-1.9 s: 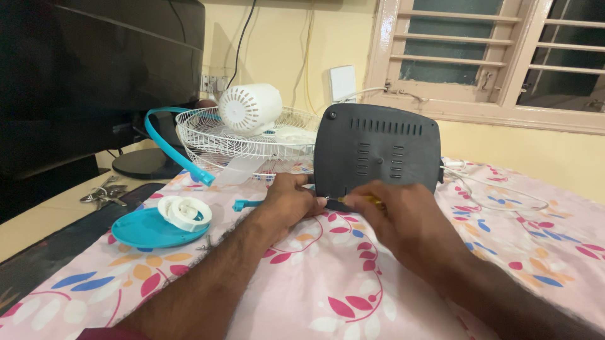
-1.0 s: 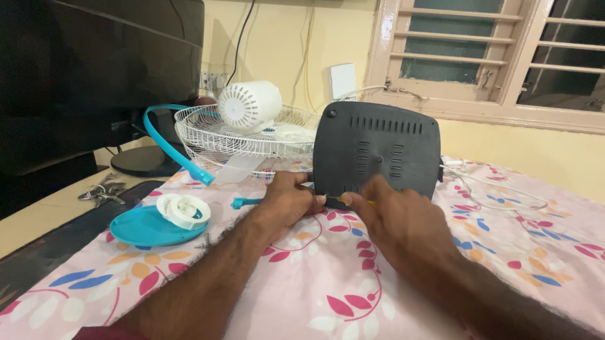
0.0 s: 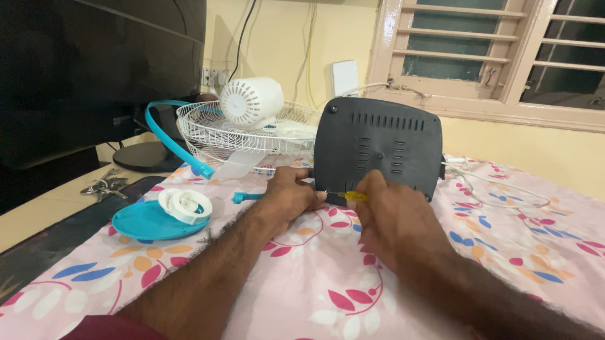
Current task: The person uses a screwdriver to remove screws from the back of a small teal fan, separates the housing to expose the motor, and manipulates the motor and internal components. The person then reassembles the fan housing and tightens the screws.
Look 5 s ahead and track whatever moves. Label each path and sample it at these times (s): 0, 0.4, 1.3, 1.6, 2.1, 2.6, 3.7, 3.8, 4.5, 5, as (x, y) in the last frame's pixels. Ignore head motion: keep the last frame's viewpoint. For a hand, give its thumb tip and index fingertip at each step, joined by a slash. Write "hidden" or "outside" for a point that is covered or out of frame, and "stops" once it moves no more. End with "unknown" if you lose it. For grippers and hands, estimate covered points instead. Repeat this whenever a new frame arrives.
yellow-handled screwdriver: (354, 195) (354, 197) (352, 201) (339, 195) (357, 199) (346, 198) (336, 196) (336, 197) (352, 201) (340, 198)
right hand: (355, 203)/(365, 196) (337, 191)/(363, 196) (356, 211)/(372, 201) (352, 201)/(373, 220) (358, 206)/(369, 194) (353, 191)/(377, 222) (344, 194)/(364, 205) (345, 194)/(365, 206) (358, 209)/(361, 200) (347, 195)/(366, 212)

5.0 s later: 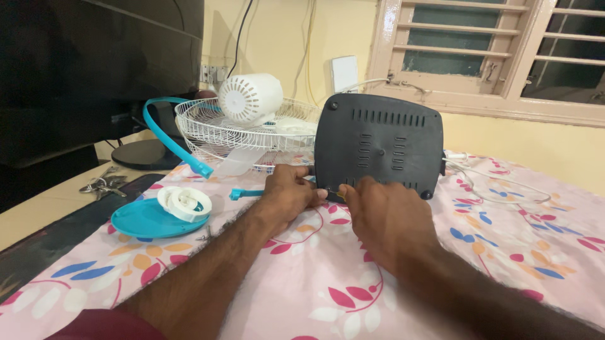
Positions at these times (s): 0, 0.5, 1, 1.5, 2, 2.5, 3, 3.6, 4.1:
yellow-handled screwdriver: (339, 195) (352, 197) (335, 193) (354, 200) (340, 196) (336, 196) (341, 198) (339, 195) (332, 194)
right hand: (347, 192)/(366, 208) (359, 206)/(366, 197) (342, 195)/(366, 218) (351, 209)/(366, 208) (340, 204)/(356, 206) (343, 189)/(359, 220) (349, 197)/(346, 209) (347, 192)/(355, 198) (335, 197)/(355, 196)

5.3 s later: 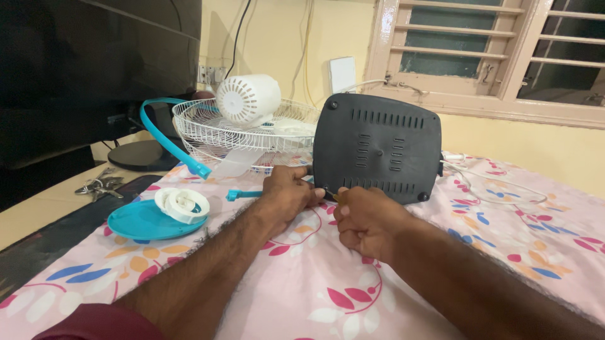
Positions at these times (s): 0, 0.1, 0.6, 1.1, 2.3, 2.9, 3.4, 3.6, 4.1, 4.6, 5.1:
black and teal fan base: (377, 150) (377, 150) (377, 151) (381, 152) (372, 132) (368, 138) (368, 133) stops
yellow-handled screwdriver: (334, 196) (334, 196) (336, 197) (357, 193) (446, 165) (426, 204) (426, 204) (425, 203) (425, 203) (435, 205) (422, 200)
left hand: (321, 191)/(322, 174) (321, 192)/(323, 174) (323, 194)/(320, 174) (325, 188)/(319, 169) (366, 165)/(336, 162) (384, 177)/(362, 176) (389, 174)/(370, 171) stops
right hand: (339, 205)/(341, 195) (342, 208)/(340, 194) (343, 200)/(355, 198) (362, 187)/(361, 194) (412, 164)/(409, 174) (444, 221)/(434, 221) (432, 207)/(443, 217) (428, 206)/(441, 214) (428, 205)/(441, 216) (432, 208)/(428, 205) (423, 204)/(439, 211)

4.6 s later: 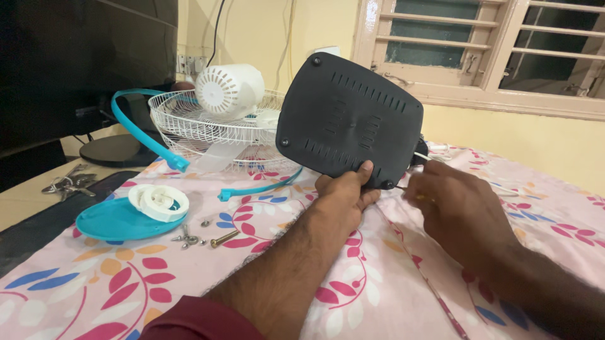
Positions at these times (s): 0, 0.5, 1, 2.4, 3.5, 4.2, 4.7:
yellow-handled screwdriver: (419, 196) (405, 191) (419, 197) (420, 200) (418, 198) (424, 199) (407, 194)
right hand: (416, 200)/(412, 197) (406, 196)/(422, 202) (403, 200)/(425, 204) (402, 201)/(428, 205) (406, 203)/(420, 201) (406, 203)/(425, 199) (410, 183)/(419, 203)

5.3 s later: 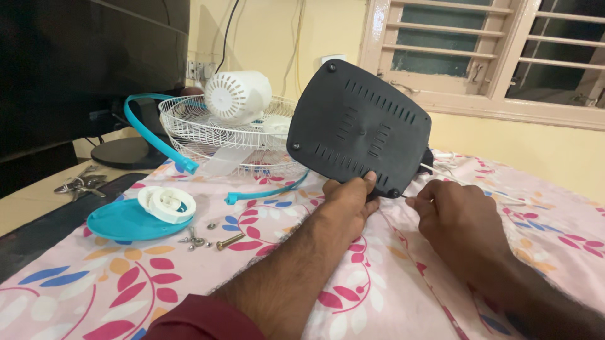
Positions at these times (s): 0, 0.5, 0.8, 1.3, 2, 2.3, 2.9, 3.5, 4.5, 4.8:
black and teal fan base: (359, 130) (362, 128) (361, 128) (368, 130) (354, 126) (359, 126) (376, 137) (387, 151) (382, 158) (381, 156)
yellow-handled screwdriver: (408, 198) (426, 204) (421, 198) (411, 202) (433, 198) (448, 167) (466, 153) (460, 166) (380, 131) (373, 126)
left hand: (373, 177)/(353, 174) (374, 177)/(355, 173) (374, 175)/(359, 170) (374, 180)/(363, 173) (371, 172)/(354, 174) (379, 170)/(386, 176) (408, 173)/(421, 198) (368, 145)/(330, 120) (340, 129)/(324, 105) (332, 124)/(318, 104)
right hand: (419, 200)/(421, 205) (415, 210)/(432, 207) (417, 201)/(424, 201) (420, 201)/(418, 215) (438, 189)/(432, 201) (417, 173)/(415, 186) (430, 155)/(428, 158) (425, 179)/(439, 185) (359, 129)/(365, 120) (373, 126)/(370, 121)

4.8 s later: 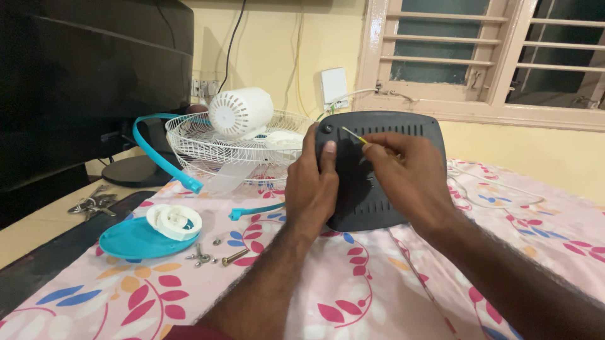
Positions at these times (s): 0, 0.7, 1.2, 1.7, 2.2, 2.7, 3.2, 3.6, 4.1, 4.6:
black and teal fan base: (379, 172) (379, 173) (379, 174) (378, 175) (377, 173) (382, 174) (379, 175) (380, 172) (383, 172) (436, 178)
yellow-handled screwdriver: (369, 144) (379, 150) (372, 145) (359, 142) (345, 138) (350, 132) (356, 133) (354, 137) (459, 199) (495, 164)
left hand: (330, 143)/(316, 123) (325, 141)/(316, 125) (325, 141)/(316, 128) (326, 145)/(315, 135) (324, 144)/(314, 135) (330, 146)/(315, 133) (333, 145)/(317, 134) (332, 144)/(318, 133) (325, 139)/(316, 135) (417, 154)/(392, 123)
right hand: (369, 144)/(367, 139) (362, 145)/(370, 143) (355, 139)/(363, 139) (339, 131)/(355, 142) (330, 144)/(356, 141) (352, 111)/(365, 136) (343, 132)/(350, 131) (355, 117)/(353, 139) (440, 162)/(447, 174) (453, 151)/(462, 165)

